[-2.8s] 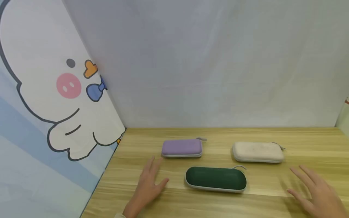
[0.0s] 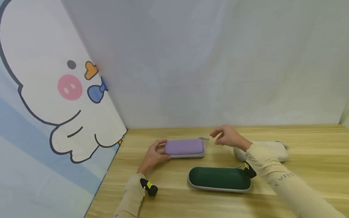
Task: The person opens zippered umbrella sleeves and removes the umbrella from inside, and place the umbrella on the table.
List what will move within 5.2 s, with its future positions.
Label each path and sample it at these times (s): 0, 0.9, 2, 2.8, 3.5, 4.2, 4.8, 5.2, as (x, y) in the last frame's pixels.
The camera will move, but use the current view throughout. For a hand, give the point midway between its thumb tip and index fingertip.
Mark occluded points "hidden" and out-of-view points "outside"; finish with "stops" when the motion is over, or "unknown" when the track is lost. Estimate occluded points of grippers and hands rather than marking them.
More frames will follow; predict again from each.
right hand: (209, 137) (200, 139) (197, 137) (198, 137) (203, 139) (205, 141) (206, 143) (205, 145)

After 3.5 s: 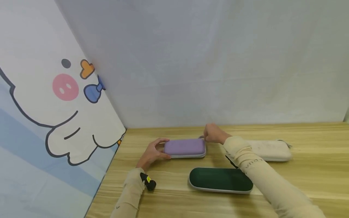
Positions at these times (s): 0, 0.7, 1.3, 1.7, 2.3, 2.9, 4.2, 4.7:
right hand: (204, 137) (206, 139) (207, 141) (206, 143) (207, 145) (206, 148) (201, 153) (200, 151)

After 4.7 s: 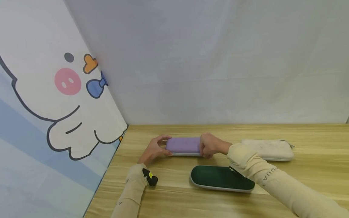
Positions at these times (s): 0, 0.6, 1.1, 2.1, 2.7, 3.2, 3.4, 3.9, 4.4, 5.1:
left hand: (170, 143) (170, 143) (170, 144) (170, 144) (170, 144) (170, 144) (170, 144) (170, 144) (169, 147) (171, 151)
right hand: (201, 152) (197, 151) (193, 152) (187, 151) (182, 152) (180, 152) (179, 152) (178, 152) (179, 153) (185, 152)

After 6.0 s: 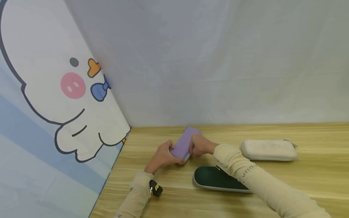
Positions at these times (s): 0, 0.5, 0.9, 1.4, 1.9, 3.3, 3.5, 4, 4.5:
left hand: (176, 153) (178, 153) (179, 153) (181, 153) (178, 148) (182, 142) (183, 143) (183, 146) (173, 145)
right hand: (191, 152) (192, 152) (192, 154) (193, 155) (194, 155) (199, 151) (200, 149) (201, 146) (201, 142)

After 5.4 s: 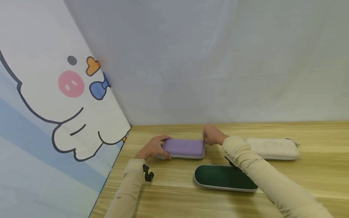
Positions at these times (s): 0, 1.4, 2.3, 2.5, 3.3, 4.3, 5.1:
right hand: (205, 139) (206, 143) (207, 145) (206, 145) (205, 148) (201, 150) (198, 151)

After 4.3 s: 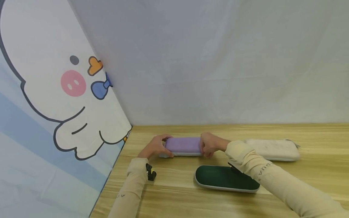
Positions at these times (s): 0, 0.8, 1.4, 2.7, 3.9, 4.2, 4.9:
right hand: (201, 151) (198, 152) (192, 150) (178, 150) (185, 148) (190, 144) (197, 131)

